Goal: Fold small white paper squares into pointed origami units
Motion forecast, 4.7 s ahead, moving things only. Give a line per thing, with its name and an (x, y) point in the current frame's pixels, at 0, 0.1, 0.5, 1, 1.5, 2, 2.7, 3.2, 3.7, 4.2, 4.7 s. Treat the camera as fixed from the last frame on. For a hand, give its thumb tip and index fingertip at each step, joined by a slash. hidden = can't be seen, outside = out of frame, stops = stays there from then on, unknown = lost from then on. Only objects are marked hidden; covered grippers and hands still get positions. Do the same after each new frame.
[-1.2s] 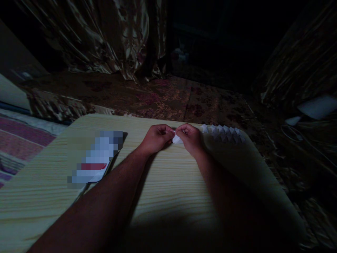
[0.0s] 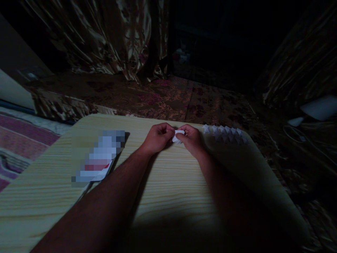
small white folded paper: (177, 136) (178, 136) (178, 136) (177, 134) (178, 133) (177, 135) (174, 131) (176, 131) (170, 123) (172, 122) (173, 126)
left hand: (176, 131)/(174, 134) (176, 131)/(174, 134) (177, 132)/(175, 134) (174, 129)/(173, 132) (175, 131)/(174, 133) (175, 134)/(174, 135) (171, 129)/(170, 130) (173, 130)/(171, 132) (169, 128)/(166, 129) (171, 128)/(166, 129) (175, 133)/(174, 130)
right hand: (177, 134)/(178, 132) (177, 135)/(178, 132) (177, 134)/(177, 133) (178, 130)/(178, 131) (178, 134)/(178, 134) (175, 136)/(176, 137) (177, 131)/(177, 133) (183, 126)/(181, 133) unknown

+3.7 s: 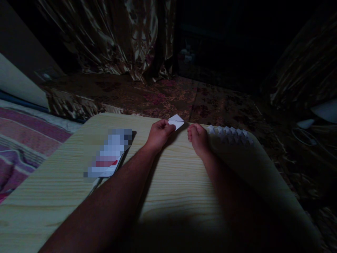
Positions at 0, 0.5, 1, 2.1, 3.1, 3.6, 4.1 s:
small white folded paper: (176, 122) (178, 122) (178, 126) (178, 127) (177, 125) (176, 126) (176, 131)
left hand: (175, 127)/(172, 129) (177, 127)/(172, 129) (181, 132)/(180, 130) (182, 131)/(181, 135) (180, 129)/(180, 130) (178, 130)/(177, 128) (180, 132)/(180, 128)

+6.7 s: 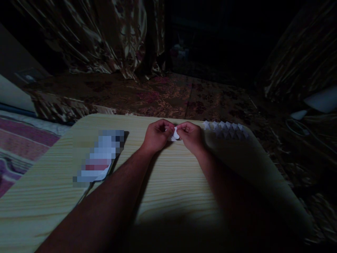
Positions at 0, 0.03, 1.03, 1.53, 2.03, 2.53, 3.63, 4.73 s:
small white folded paper: (174, 134) (174, 134) (175, 133) (175, 135) (174, 135) (174, 135) (174, 135) (169, 127)
left hand: (175, 129)/(174, 128) (176, 129)/(174, 128) (177, 130)/(175, 127) (178, 131)/(176, 129) (176, 130)/(174, 128) (176, 131)/(175, 129) (175, 132)/(172, 124) (174, 131)/(169, 121)

